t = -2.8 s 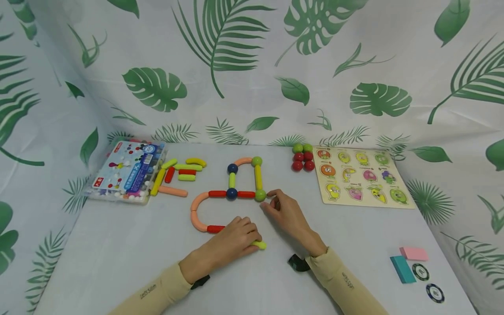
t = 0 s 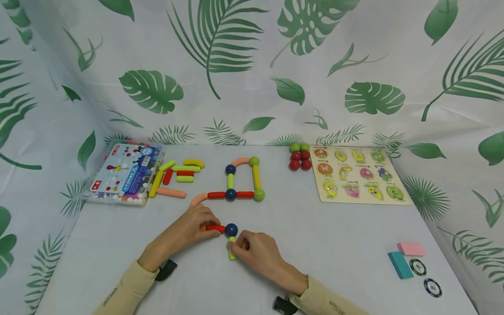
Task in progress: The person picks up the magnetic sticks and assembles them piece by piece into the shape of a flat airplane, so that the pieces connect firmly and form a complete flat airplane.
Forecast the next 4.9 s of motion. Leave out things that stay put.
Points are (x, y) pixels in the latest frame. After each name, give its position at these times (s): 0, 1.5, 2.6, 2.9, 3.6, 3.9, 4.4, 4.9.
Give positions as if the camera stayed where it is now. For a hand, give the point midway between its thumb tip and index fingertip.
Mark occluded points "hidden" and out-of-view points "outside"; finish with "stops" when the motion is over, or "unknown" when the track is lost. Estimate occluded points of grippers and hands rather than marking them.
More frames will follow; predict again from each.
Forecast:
red magnetic ball: (306, 164) (306, 165) (287, 187) (257, 220) (239, 263) (235, 264) stops
right hand: (242, 246) (315, 164) (294, 188) (266, 220) (247, 263) (244, 264) stops

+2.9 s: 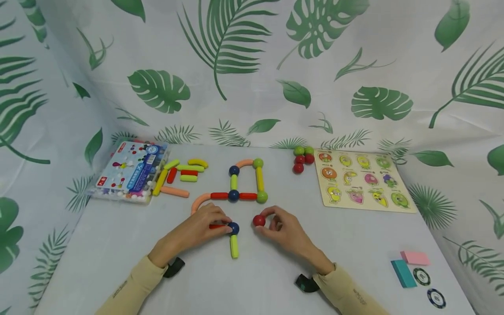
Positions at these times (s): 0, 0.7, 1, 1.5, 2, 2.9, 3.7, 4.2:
red magnetic ball: (259, 221) (240, 264) (237, 265) stops
left hand: (240, 228) (240, 228) (240, 228) (239, 228) (238, 227) (191, 186) (204, 159) (204, 161)
right hand: (268, 222) (249, 265) (246, 266) stops

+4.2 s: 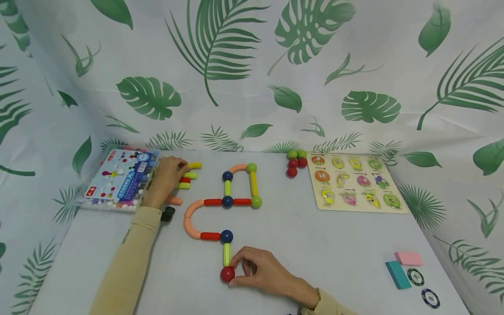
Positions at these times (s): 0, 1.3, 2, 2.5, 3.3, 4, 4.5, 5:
curved yellow magnetic stick: (193, 165) (251, 224) (250, 223) (251, 225) (255, 218) (258, 236) (249, 281) (248, 281)
left hand: (197, 166) (257, 223) (238, 235) stops
right hand: (239, 273) (250, 260) (263, 228) (266, 226) (266, 220) (269, 239) (260, 281) (258, 281)

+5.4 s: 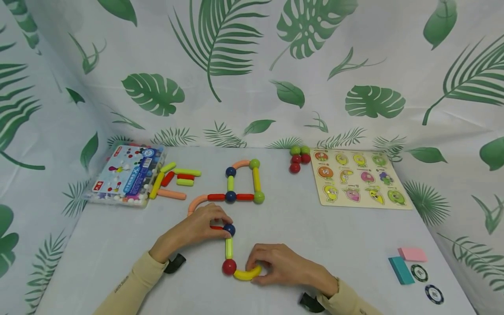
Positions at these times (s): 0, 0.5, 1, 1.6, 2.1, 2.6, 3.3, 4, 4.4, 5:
red magnetic ball: (295, 168) (295, 168) (294, 167) (294, 177) (282, 218) (272, 250) (265, 262) stops
long peach magnetic stick: (172, 194) (172, 194) (172, 194) (172, 194) (172, 194) (172, 194) (172, 194) (172, 194) (178, 195) (208, 200)
left hand: (240, 230) (240, 231) (240, 231) (240, 231) (244, 235) (259, 275) (258, 278) (238, 236) (189, 195) (219, 201)
right hand: (258, 276) (287, 201) (301, 167) (300, 177) (288, 220) (277, 250) (271, 262) (271, 263) (273, 257) (284, 237)

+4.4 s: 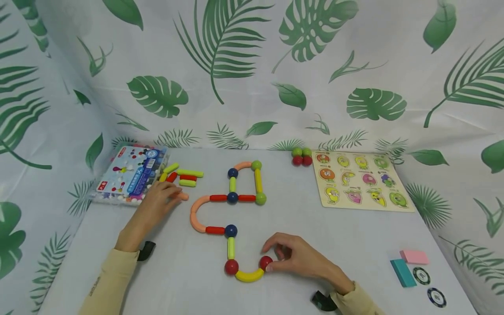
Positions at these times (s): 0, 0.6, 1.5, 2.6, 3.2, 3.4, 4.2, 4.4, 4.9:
long peach magnetic stick: (180, 195) (210, 200) (254, 229) (263, 231) (269, 238) (267, 238) stops
left hand: (192, 196) (221, 201) (255, 227) (260, 257) (267, 276) stops
right hand: (274, 258) (285, 238) (283, 230) (273, 232) (276, 233) (275, 233) stops

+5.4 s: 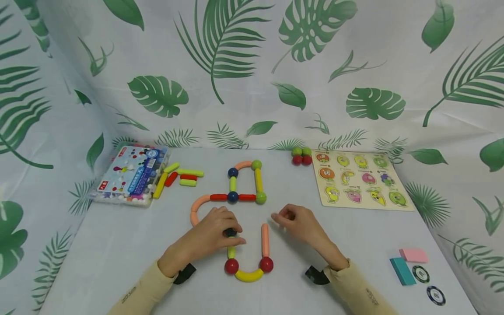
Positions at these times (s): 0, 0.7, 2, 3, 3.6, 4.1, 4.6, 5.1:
red magnetic ball: (307, 160) (307, 160) (289, 189) (268, 217) stops
left hand: (250, 240) (244, 232) (243, 231) (276, 245) (276, 246) (276, 249) (251, 229) (218, 196)
right hand: (284, 218) (317, 160) (297, 190) (277, 219) stops

